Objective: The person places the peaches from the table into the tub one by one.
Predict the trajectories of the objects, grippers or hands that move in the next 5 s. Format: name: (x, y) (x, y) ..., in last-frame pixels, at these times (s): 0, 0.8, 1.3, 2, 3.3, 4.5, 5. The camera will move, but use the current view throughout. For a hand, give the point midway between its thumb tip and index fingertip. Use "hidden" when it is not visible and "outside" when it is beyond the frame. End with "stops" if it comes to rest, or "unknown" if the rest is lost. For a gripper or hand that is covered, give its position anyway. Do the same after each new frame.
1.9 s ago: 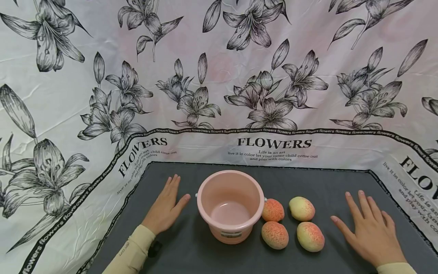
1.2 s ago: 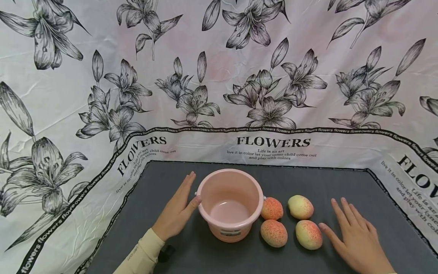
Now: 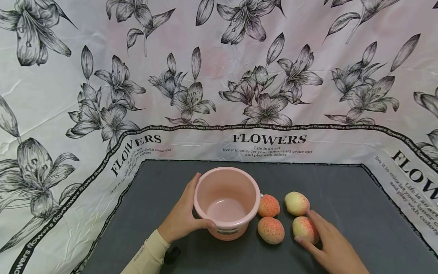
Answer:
yellow peach with red blush: (305, 231) (305, 232) (303, 219) (249, 192) (237, 214) stops
right hand: (302, 222) (300, 229) (297, 214) (244, 188) (218, 194) (270, 208) (273, 221)

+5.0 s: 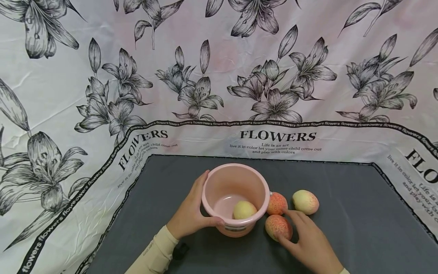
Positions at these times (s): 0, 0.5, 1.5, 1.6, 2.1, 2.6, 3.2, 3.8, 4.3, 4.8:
orange speckled peach: (279, 228) (278, 228) (287, 219) (288, 216) (291, 189) (254, 182) (230, 188) (226, 201) stops
right hand: (281, 221) (276, 224) (285, 215) (286, 212) (288, 187) (254, 179) (228, 185) (226, 187) (236, 184) (267, 179)

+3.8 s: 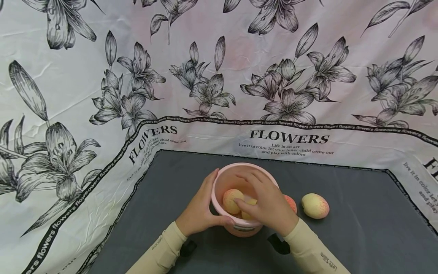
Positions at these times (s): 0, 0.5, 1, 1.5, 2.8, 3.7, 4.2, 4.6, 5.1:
red-orange speckled peach: (289, 205) (289, 205) (289, 205) (289, 205) (285, 205) (297, 187) (282, 179) (255, 189) (235, 209)
right hand: (237, 186) (248, 184) (280, 181) (289, 189) (280, 201) (294, 183) (280, 176) (253, 187) (236, 195)

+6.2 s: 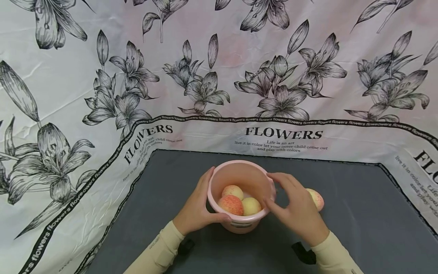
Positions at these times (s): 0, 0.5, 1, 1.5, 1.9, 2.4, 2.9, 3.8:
pale yellow peach with pink tip: (313, 200) (313, 200) (311, 200) (310, 199) (308, 199) (302, 189) (281, 174) (247, 189)
right hand: (269, 186) (307, 191) (310, 193) (309, 195) (306, 195) (301, 186) (281, 172) (257, 176)

